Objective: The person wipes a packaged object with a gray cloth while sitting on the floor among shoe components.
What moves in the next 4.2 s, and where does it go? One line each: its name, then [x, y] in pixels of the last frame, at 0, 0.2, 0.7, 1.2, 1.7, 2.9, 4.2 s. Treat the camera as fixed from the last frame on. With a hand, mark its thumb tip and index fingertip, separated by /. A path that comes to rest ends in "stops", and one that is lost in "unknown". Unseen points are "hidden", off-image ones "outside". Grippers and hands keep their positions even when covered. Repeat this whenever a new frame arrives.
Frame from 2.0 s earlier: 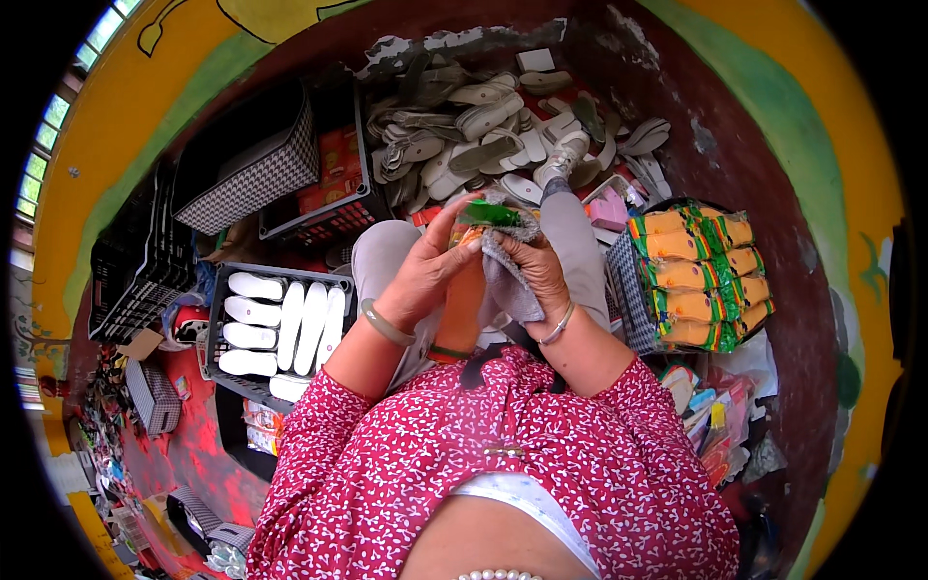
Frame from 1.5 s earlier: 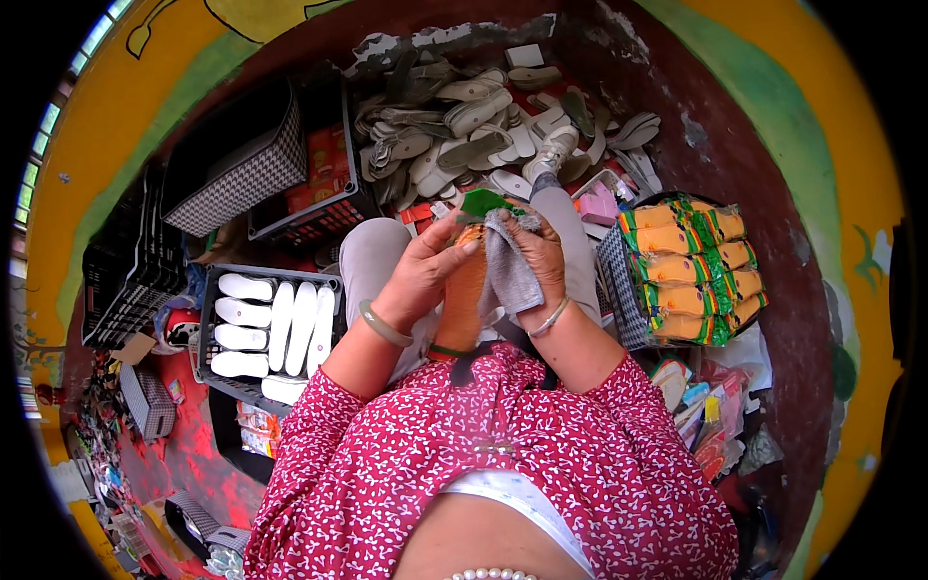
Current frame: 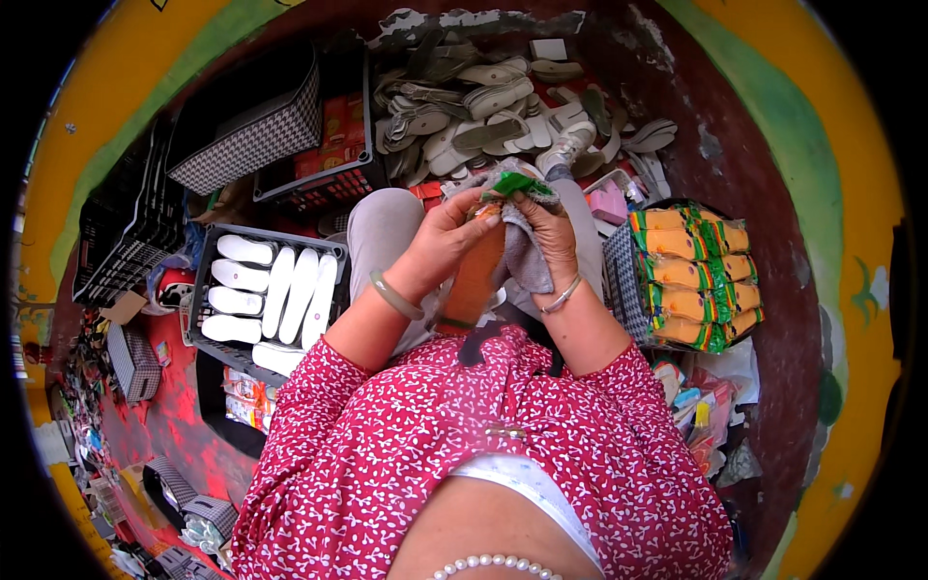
gray cloth: [525, 249] [531, 247] [553, 216] [533, 233] [525, 250] [531, 216] [520, 230]
packaged orange insoles: [480, 258] [486, 257] [492, 257] [470, 276] [461, 284] [415, 180] [486, 213]
left hand: [494, 216]/[501, 192] [500, 220]/[508, 198] [504, 216]/[513, 204] [509, 229]/[516, 231] [497, 240]/[506, 239] [404, 168]/[408, 157] [488, 214]/[491, 189]
right hand: [518, 193]/[515, 176] [530, 187]/[528, 181] [566, 171]/[554, 178] [526, 217]/[508, 184] [517, 203]/[517, 211] [576, 180]/[548, 178] [525, 198]/[528, 187]

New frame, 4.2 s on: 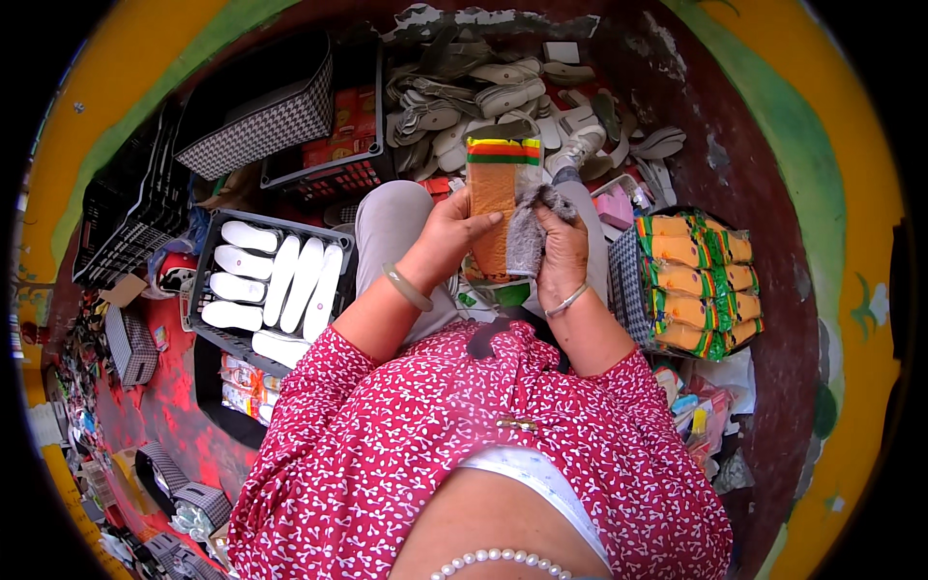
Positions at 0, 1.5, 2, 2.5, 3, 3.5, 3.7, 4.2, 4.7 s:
gray cloth: [531, 232] [534, 235] [543, 225] [588, 198] [520, 230] [529, 229] [573, 210] [537, 203] [510, 225]
packaged orange insoles: [497, 213] [498, 242] [505, 241] [479, 234] [483, 233] [493, 238] [456, 229] [473, 251] [471, 273]
left hand: [500, 215]/[504, 189] [511, 208]/[513, 199] [518, 210]/[520, 207] [466, 186]/[479, 189] [483, 188]/[493, 179] [494, 197]/[498, 195] [446, 174]/[457, 175] [487, 228]/[493, 221] [495, 247]/[503, 235]
right hand: [537, 200]/[541, 189] [537, 194]/[542, 181] [551, 186]/[550, 181] [612, 180]/[603, 175] [529, 200]/[519, 175] [535, 194]/[540, 183] [593, 188]/[590, 185] [543, 191]/[524, 166] [495, 213]/[504, 195]

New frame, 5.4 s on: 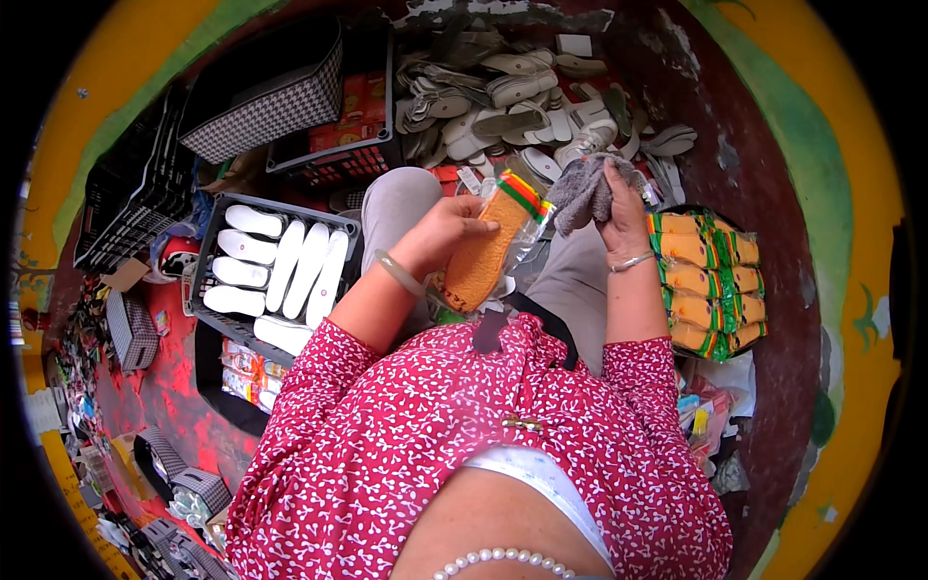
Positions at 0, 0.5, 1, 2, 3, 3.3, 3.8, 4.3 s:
gray cloth: [581, 191] [528, 233] [543, 237] [544, 206] [539, 203] [496, 225] [492, 254] [508, 273]
packaged orange insoles: [489, 244] [478, 256] [480, 245] [467, 204] [441, 166] [469, 173] [439, 162] [357, 134]
left hand: [497, 228]/[504, 222] [497, 231]/[502, 224] [496, 219]/[501, 213] [463, 170]/[472, 160] [420, 137]/[430, 128] [454, 151]/[464, 142] [413, 139]/[417, 127] [322, 122]/[332, 105]
right hand: [604, 162]/[588, 157] [518, 216]/[514, 196] [533, 222]/[523, 195] [567, 183]/[547, 166] [567, 171]/[534, 164] [476, 212]/[474, 194] [476, 239]/[474, 221] [501, 249]/[496, 234]

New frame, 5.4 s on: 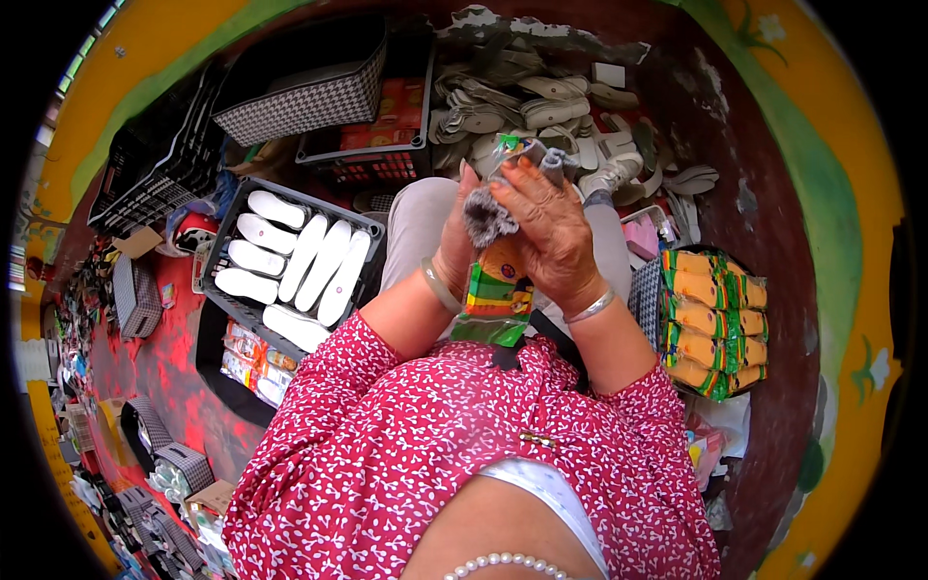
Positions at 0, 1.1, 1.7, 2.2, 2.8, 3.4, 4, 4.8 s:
gray cloth: [496, 207] [576, 150] [480, 216] [490, 216] [513, 188] [540, 159] [569, 292] [615, 292]
packaged orange insoles: [503, 249] [527, 241] [490, 204] [495, 209] [512, 235] [528, 248] [504, 200] [653, 236]
left hand: [457, 162]/[536, 164] [533, 232]/[553, 191] [458, 138]/[509, 141] [472, 146]/[526, 147] [488, 158]/[535, 170] [516, 173]/[559, 185] [468, 138]/[528, 149] [592, 286]/[609, 268]
right hand: [513, 223]/[496, 188] [586, 151]/[589, 132] [498, 227]/[485, 204] [519, 230]/[502, 208] [530, 219]/[514, 196] [562, 183]/[551, 161] [559, 244]/[548, 246] [645, 260]/[636, 252]

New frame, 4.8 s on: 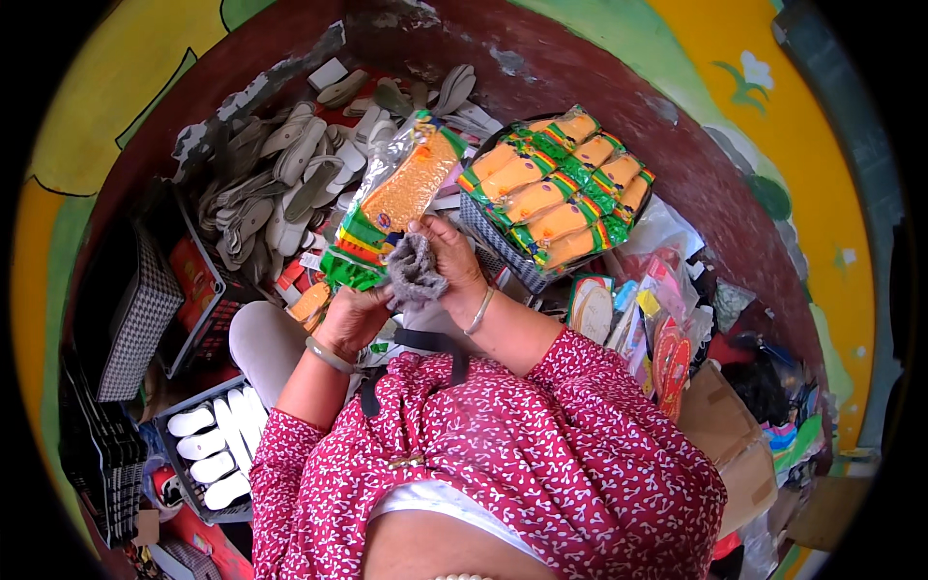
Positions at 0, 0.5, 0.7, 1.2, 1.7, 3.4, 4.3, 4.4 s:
gray cloth: [413, 273] [379, 298] [384, 302] [392, 307] [387, 317] [411, 297] [405, 290] [399, 276]
packaged orange insoles: [399, 200] [627, 134] [603, 148] [599, 158] [597, 160] [580, 153] stops
packaged orange insoles: [310, 302] [310, 302] [310, 302] [310, 302] [310, 302] [317, 309] [192, 286] [185, 289]
left hand: [390, 289]/[399, 255] [342, 310]/[363, 276] [346, 309]/[369, 278] [358, 313]/[374, 290] [353, 323]/[366, 299] [318, 329]/[302, 302] [195, 299]/[200, 256] [177, 294]/[186, 256]
right hand: [415, 222]/[404, 222] [629, 145]/[627, 148] [611, 158]/[611, 163] [607, 169]/[613, 171] [584, 174]/[597, 165] [406, 280]/[415, 283] [402, 265]/[403, 264] [402, 248]/[400, 245]

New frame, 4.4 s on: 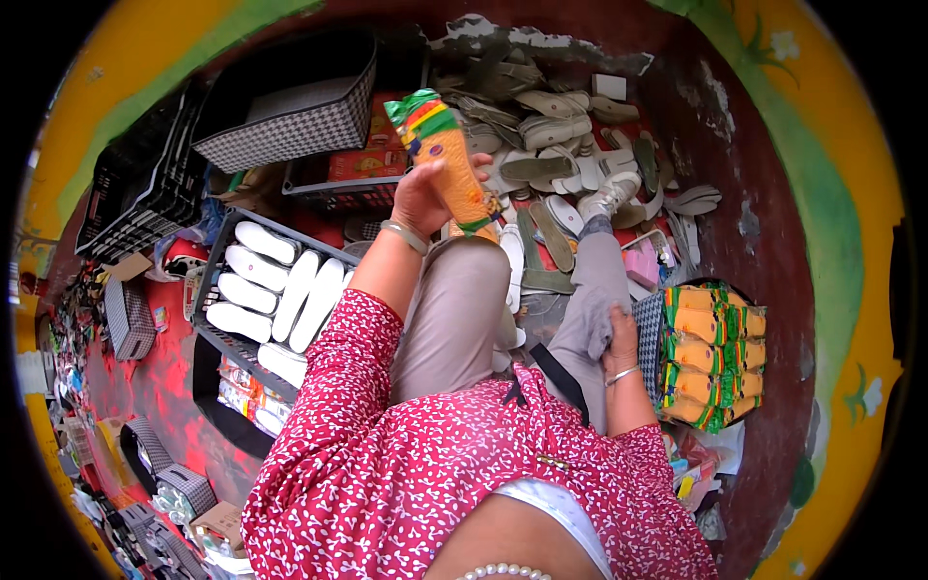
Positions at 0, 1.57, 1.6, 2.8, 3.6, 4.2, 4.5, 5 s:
gray cloth: [594, 319] [615, 292] [627, 282] [634, 273] [669, 289] [643, 262] [654, 280] [684, 301]
packaged orange insoles: [448, 164] [597, 339] [600, 337] [603, 336] [605, 349] [604, 361] [601, 348] [592, 360]
left hand: [442, 161]/[470, 139] [568, 266]/[605, 276] [573, 271]/[608, 280] [581, 281]/[608, 285] [610, 327]/[620, 286] [604, 359]/[632, 292] [598, 333]/[611, 268] [602, 317]/[611, 285]
right hand: [612, 303]/[607, 295] [594, 310]/[597, 297] [605, 300]/[610, 286] [623, 288]/[622, 279] [673, 287]/[687, 260] [650, 263]/[651, 245] [683, 261]/[668, 252] [724, 260]/[717, 251]

